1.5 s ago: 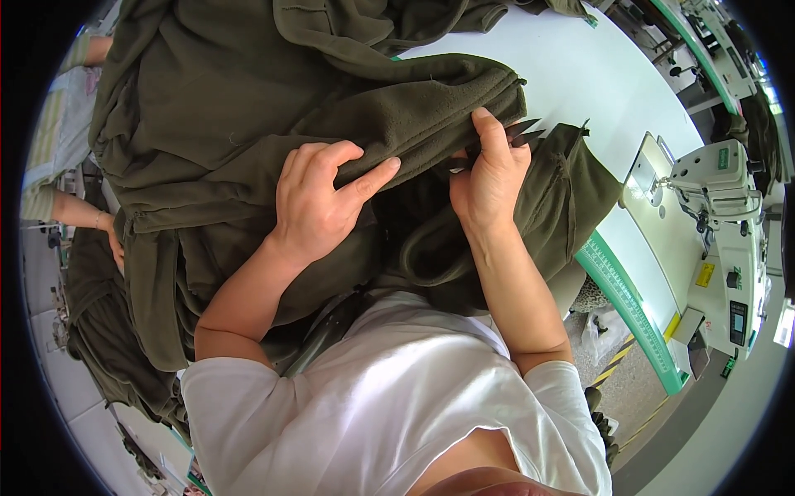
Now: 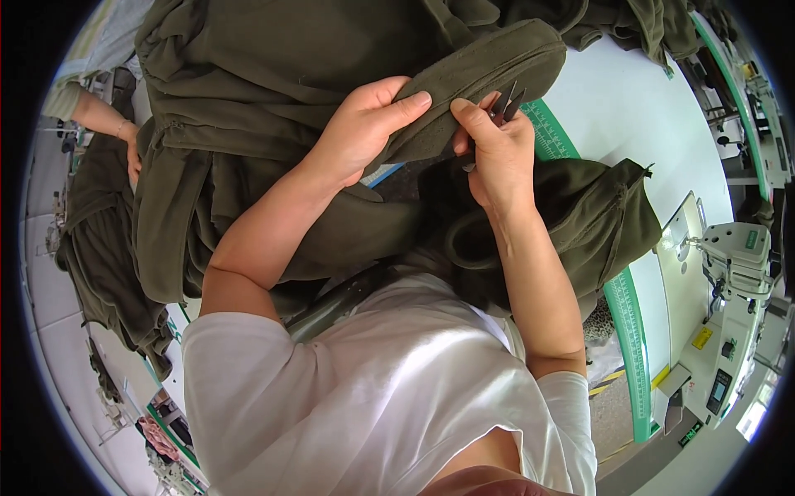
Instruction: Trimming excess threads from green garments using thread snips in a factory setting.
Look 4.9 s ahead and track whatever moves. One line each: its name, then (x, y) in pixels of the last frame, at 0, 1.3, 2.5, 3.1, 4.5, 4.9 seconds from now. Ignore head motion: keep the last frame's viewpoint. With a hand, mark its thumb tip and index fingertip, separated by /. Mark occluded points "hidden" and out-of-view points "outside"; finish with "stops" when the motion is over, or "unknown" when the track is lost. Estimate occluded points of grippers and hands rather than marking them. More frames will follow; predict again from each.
black thread snips: (502, 109) (483, 134) (478, 68) (489, 67) (483, 67) (484, 73)
olive green fleece jacket: (360, 93) (322, 106) (321, 50) (325, 49) (323, 62) (329, 60)
left hand: (428, 93)/(443, 100) (392, 55)/(409, 60) (380, 60)/(388, 74) (391, 83)/(394, 84) (394, 81)/(411, 82) (416, 92)/(426, 87)
right hand: (455, 102)/(471, 119) (431, 117)/(445, 115) (446, 38)/(439, 57) (463, 35)/(455, 53) (448, 38)/(446, 56) (455, 45)/(454, 59)

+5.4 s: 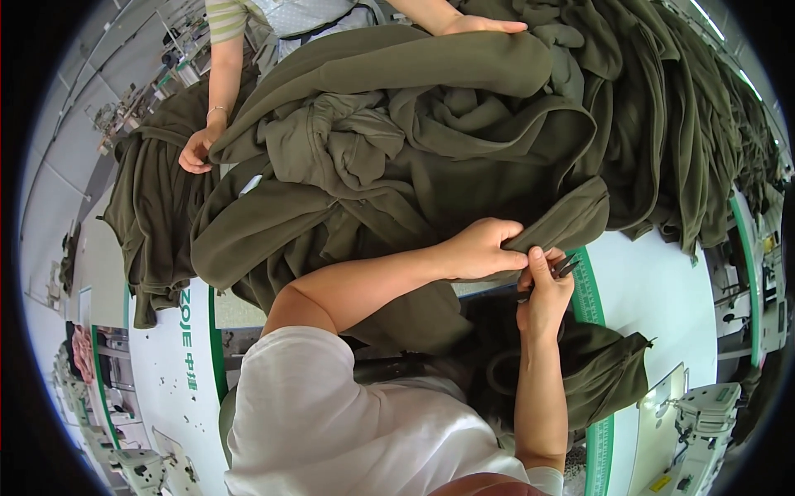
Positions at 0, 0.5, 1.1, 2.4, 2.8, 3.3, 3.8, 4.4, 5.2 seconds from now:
black thread snips: (558, 270) (553, 274) (567, 287) (635, 240) (624, 253) (628, 257) (633, 266) stops
olive green fleece jacket: (460, 205) (469, 190) (464, 206) (472, 229) (476, 234) (490, 227) (500, 234) stops
left hand: (523, 262)/(522, 257) (519, 247)/(513, 234) (424, 114)/(421, 103) (440, 169)/(431, 161) (447, 172)/(437, 166) (458, 317)/(464, 305) (457, 312)/(457, 298) (454, 315)/(453, 300) (447, 317)/(448, 305)
right hand: (538, 247)/(537, 256) (532, 253)/(537, 261) (549, 262)/(564, 271) (620, 225)/(615, 231) (612, 236)/(606, 240) (623, 235)/(627, 225) (628, 239)/(627, 241) (623, 240)/(626, 237) (621, 241)/(622, 239)

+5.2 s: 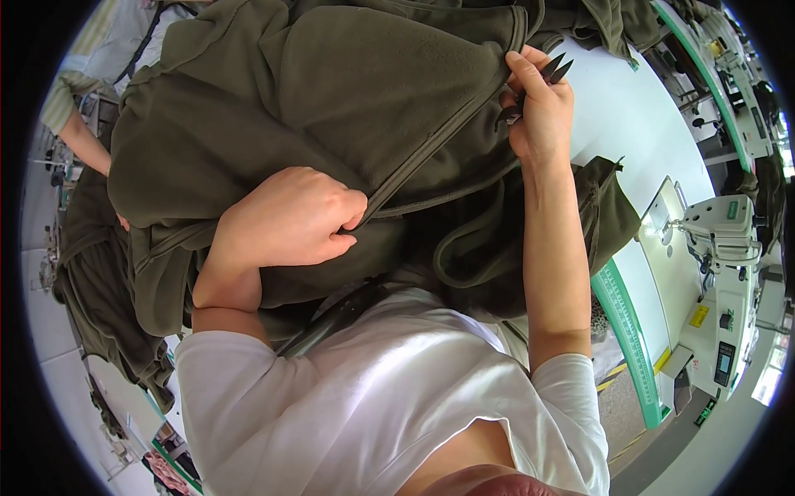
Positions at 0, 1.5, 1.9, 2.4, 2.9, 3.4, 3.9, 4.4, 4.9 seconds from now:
black thread snips: (542, 79) (580, 101) (539, 155) (562, 161) (522, 144) (473, 146) (475, 154) (475, 146) (477, 138)
olive green fleece jacket: (342, 124) (344, 151) (352, 145) (355, 121) (295, 104) (293, 103) (297, 111) (299, 114) (300, 120)
left hand: (342, 238)/(331, 226) (158, 76)/(168, 54) (90, 110)/(73, 120) (448, 227)/(457, 176) (387, 102)/(408, 92) (394, 112)/(410, 106) (402, 126)/(399, 101) (406, 131)/(406, 109) (402, 129)/(409, 115)
right hand: (513, 54)/(515, 52) (563, 77)/(550, 61) (520, 151)/(516, 147) (529, 149)/(545, 137) (467, 129)/(470, 117) (421, 142)/(428, 132) (426, 138)/(430, 135) (425, 138)/(425, 145) (422, 136)/(423, 143)

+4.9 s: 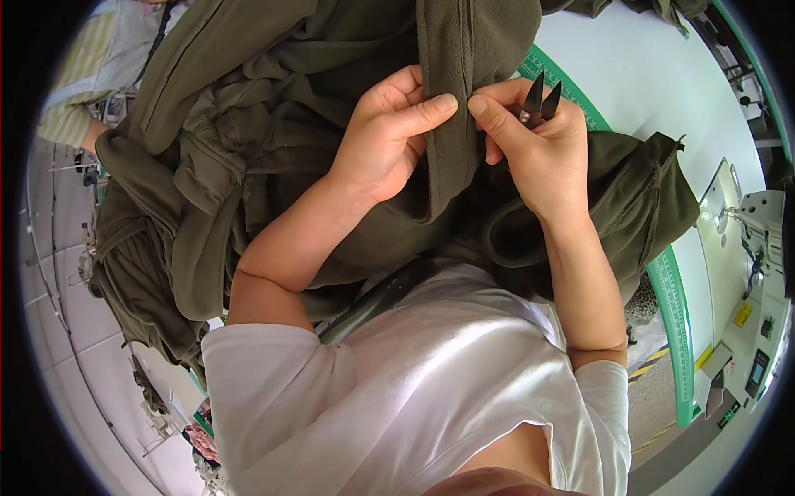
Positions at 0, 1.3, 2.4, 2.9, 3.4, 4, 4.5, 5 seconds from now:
black thread snips: (535, 107) (525, 115) (533, 120) (527, 113) (521, 121) (522, 128) (518, 120) (520, 121)
left hand: (448, 97)/(455, 80) (449, 103)/(459, 85) (446, 106)/(469, 96) (454, 102)/(465, 83) (455, 110)/(455, 94) (459, 124)/(454, 98) (460, 125)/(455, 103) (458, 132)/(460, 110)
right hand: (472, 104)/(473, 112) (465, 111)/(466, 116) (474, 123)/(474, 114) (469, 118)/(480, 113) (468, 125)/(482, 116) (462, 136)/(476, 117) (466, 130)/(476, 116) (470, 126)/(480, 115)

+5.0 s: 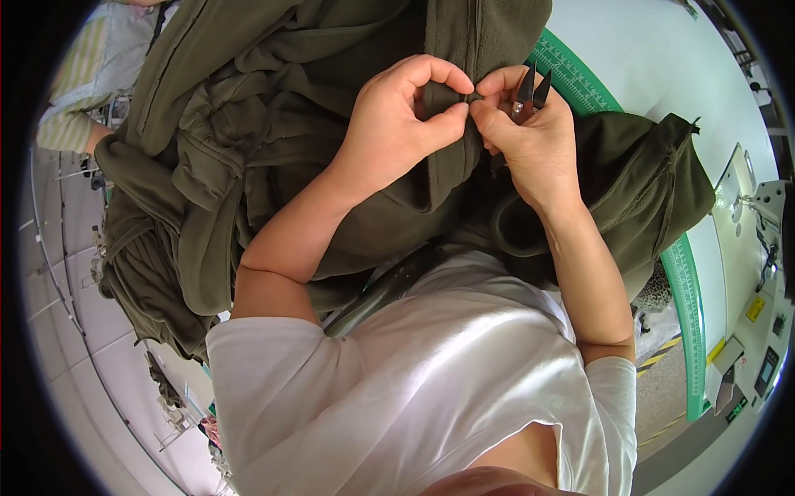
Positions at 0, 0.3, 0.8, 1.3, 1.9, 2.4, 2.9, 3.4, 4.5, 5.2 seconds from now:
left hand: (460, 113)/(461, 90) (456, 112)/(457, 87) (451, 110)/(455, 88) (459, 109)/(460, 79) (466, 107)/(462, 70) (468, 110)/(463, 75) stops
right hand: (473, 106)/(483, 94) (465, 114)/(475, 98) (469, 114)/(480, 96) (474, 112)/(482, 95) (478, 104)/(483, 94) (478, 98)/(481, 94) (478, 100)/(481, 95) (479, 109)/(482, 101) (478, 136)/(480, 101) (477, 114)/(479, 96)

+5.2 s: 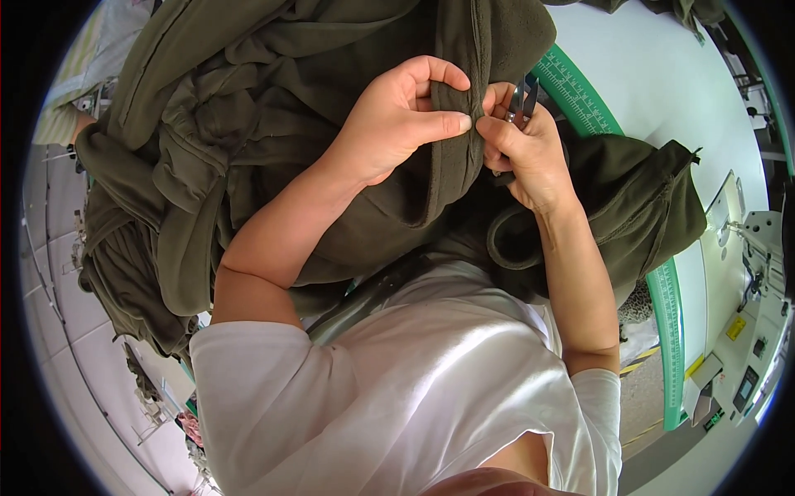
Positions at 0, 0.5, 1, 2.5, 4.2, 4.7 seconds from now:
black thread snips: (519, 108) (516, 123) (531, 140) (492, 184) (494, 186) (491, 200)
right hand: (478, 128)/(482, 109) (471, 145)/(481, 110) (510, 150)/(500, 112) (501, 156)/(462, 169) (503, 156)/(463, 168) (500, 172)/(462, 187)

